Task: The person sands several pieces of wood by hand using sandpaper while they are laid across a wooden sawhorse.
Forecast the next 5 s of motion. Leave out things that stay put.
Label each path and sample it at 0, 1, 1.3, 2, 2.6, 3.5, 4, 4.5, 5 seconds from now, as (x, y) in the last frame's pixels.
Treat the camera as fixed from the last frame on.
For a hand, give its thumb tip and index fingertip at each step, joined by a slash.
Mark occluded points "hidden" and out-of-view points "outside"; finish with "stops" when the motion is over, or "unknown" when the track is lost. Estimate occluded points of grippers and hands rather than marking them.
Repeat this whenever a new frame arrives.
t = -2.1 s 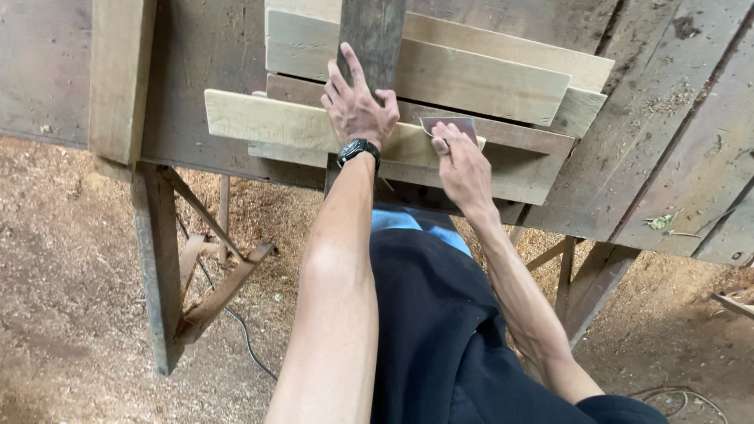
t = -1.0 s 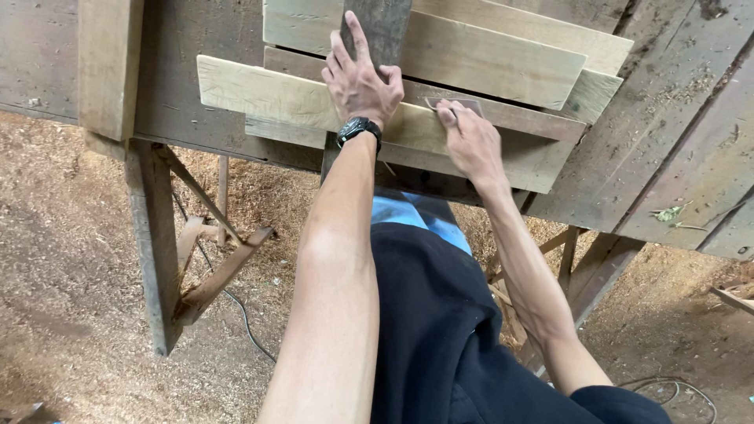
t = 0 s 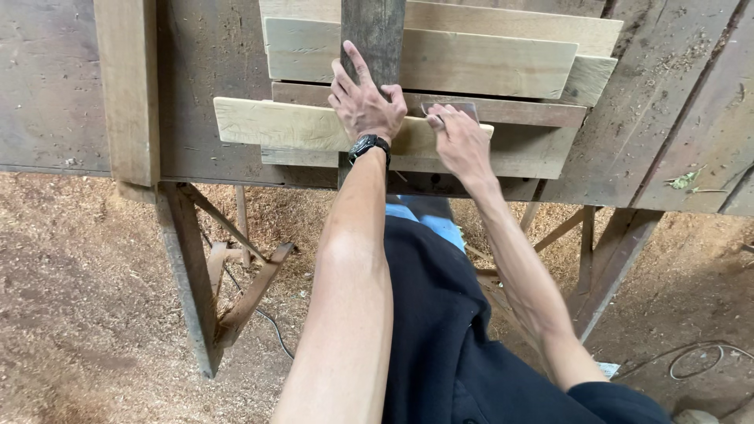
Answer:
square piece of sandpaper: (452, 113) (434, 112) (451, 115) (447, 112) (442, 114) (424, 110) (442, 118) (421, 107) (447, 112)
pale yellow wooden slat: (351, 130) (346, 128) (344, 127) (336, 121) (336, 121) (325, 119) (331, 119) (326, 114) (330, 113)
left hand: (381, 86)/(343, 41) (373, 89)/(336, 42) (368, 86)/(329, 40) (366, 83)/(327, 37) (365, 83)/(329, 37) (365, 83)/(330, 38) (369, 82)/(333, 36) (371, 80)/(336, 34) (373, 75)/(344, 39)
right hand: (437, 119)/(435, 109) (436, 130)/(420, 116) (449, 136)/(432, 118) (445, 137)/(429, 117) (438, 139)/(424, 116) (426, 129)/(413, 110) (442, 134)/(427, 118) (436, 125)/(419, 111) (464, 131)/(438, 115)

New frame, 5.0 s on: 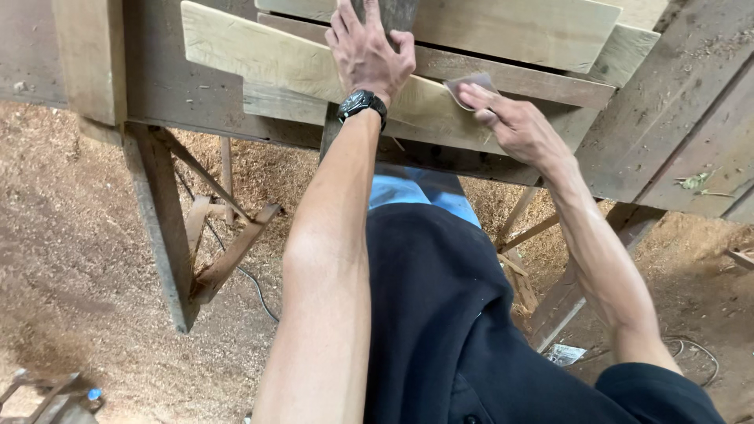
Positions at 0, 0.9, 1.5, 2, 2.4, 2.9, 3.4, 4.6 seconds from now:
square piece of sandpaper: (470, 91) (449, 81) (452, 86) (460, 140) (493, 146) (466, 128) (551, 164) (459, 98)
pale yellow wooden slat: (337, 77) (328, 67) (334, 66) (340, 72) (344, 70) (350, 69) (356, 76) (344, 81)
left hand: (390, 37)/outside (390, 36)/outside (392, 41)/outside (392, 39)/outside (392, 30)/outside (401, 24)/outside (401, 30)/outside (391, 33)/outside
right hand: (486, 115)/(460, 93) (453, 118)/(440, 89) (451, 120)/(444, 97) (481, 160)/(467, 150) (525, 149)/(512, 148) (500, 127)/(499, 126) (555, 157)/(552, 153) (459, 111)/(461, 108)

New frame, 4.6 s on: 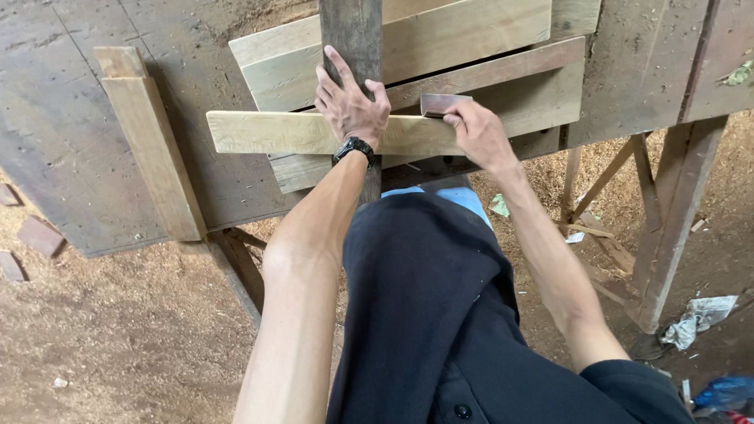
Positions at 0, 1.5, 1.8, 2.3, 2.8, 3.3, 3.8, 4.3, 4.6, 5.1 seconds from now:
square piece of sandpaper: (444, 106) (426, 125) (429, 128) (441, 127) (430, 126) (447, 118) (444, 130) (441, 121) (443, 119) (439, 125)
right hand: (449, 117)/(450, 113) (449, 139)/(432, 122) (455, 145)/(433, 127) (464, 147)/(435, 126) (436, 150)/(431, 129) (436, 136)/(438, 117) (429, 145)/(434, 125) (427, 139)/(432, 121) (429, 132)/(435, 117) (425, 139)/(428, 118)

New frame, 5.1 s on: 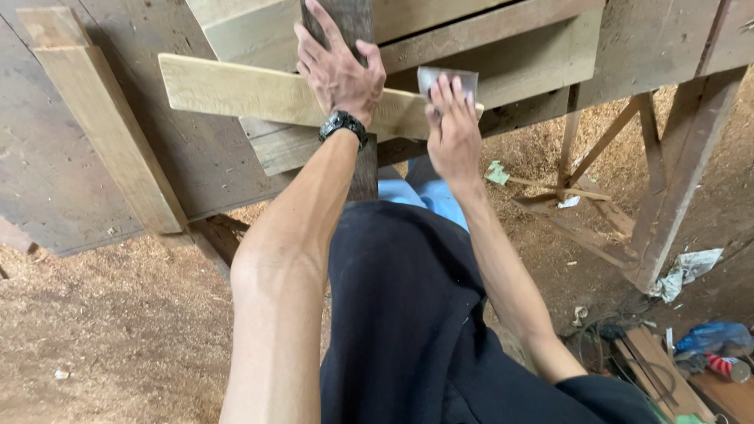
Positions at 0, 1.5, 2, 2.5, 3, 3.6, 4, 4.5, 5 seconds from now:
square piece of sandpaper: (448, 86) (452, 98) (446, 81) (446, 86) (446, 93) (438, 103) (444, 95) (442, 82) (442, 95)
right hand: (432, 105)/(434, 78) (431, 114)/(433, 84) (431, 103)/(433, 81) (434, 96)/(434, 76) (434, 107)/(435, 86) (425, 118)/(424, 98) (430, 113)/(428, 88) (433, 95)/(430, 79) (436, 97)/(433, 96)

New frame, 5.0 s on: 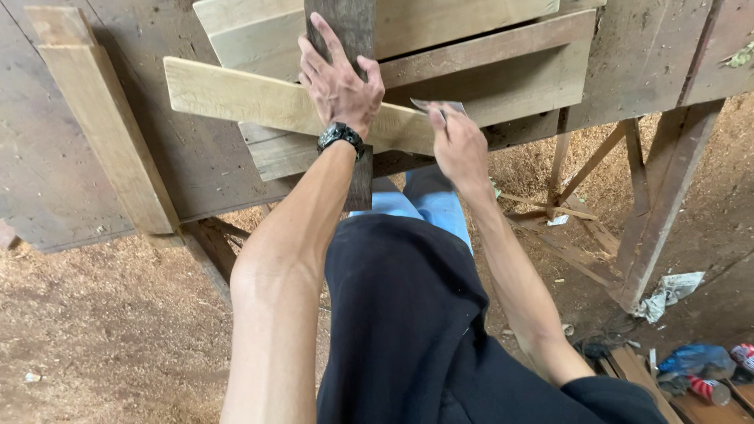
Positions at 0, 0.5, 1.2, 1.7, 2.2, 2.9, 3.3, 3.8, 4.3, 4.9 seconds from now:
square piece of sandpaper: (438, 108) (431, 111) (442, 108) (445, 105) (451, 94) (457, 88) (450, 94) (455, 113) (444, 111) (436, 110)
left hand: (355, 60)/(309, 16) (359, 55)/(311, 10) (361, 58)/(315, 14) (359, 48)/(313, 6) (361, 55)/(316, 13) (361, 55)/(315, 10) (363, 54)/(315, 10) (364, 62)/(318, 20) (366, 54)/(318, 9) (368, 50)/(320, 4)
right hand: (433, 110)/(430, 108) (439, 107)/(444, 139) (430, 115)/(432, 101) (425, 125)/(427, 103) (430, 110)/(433, 86) (435, 101)/(436, 80) (434, 119)/(436, 101) (438, 130)/(437, 108) (443, 108)/(442, 110) (441, 108)/(447, 124)

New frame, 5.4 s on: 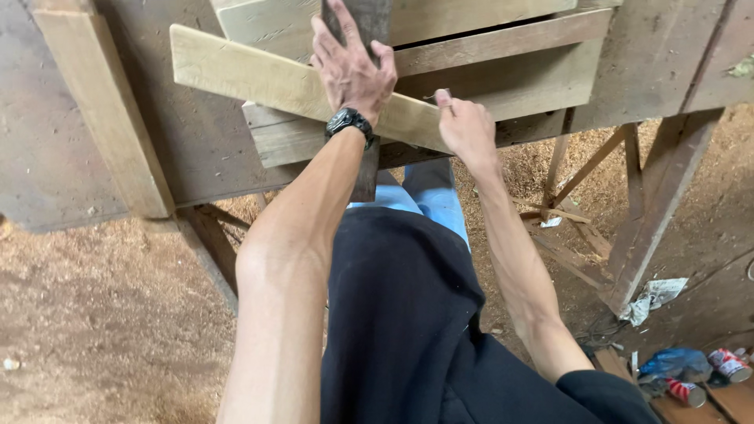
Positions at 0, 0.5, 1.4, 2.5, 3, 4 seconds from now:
right hand: (441, 94)/(445, 125) (438, 95)/(439, 117) (430, 102)/(433, 95) (460, 95)/(454, 129) (428, 101)/(431, 117) (419, 127)/(425, 105)

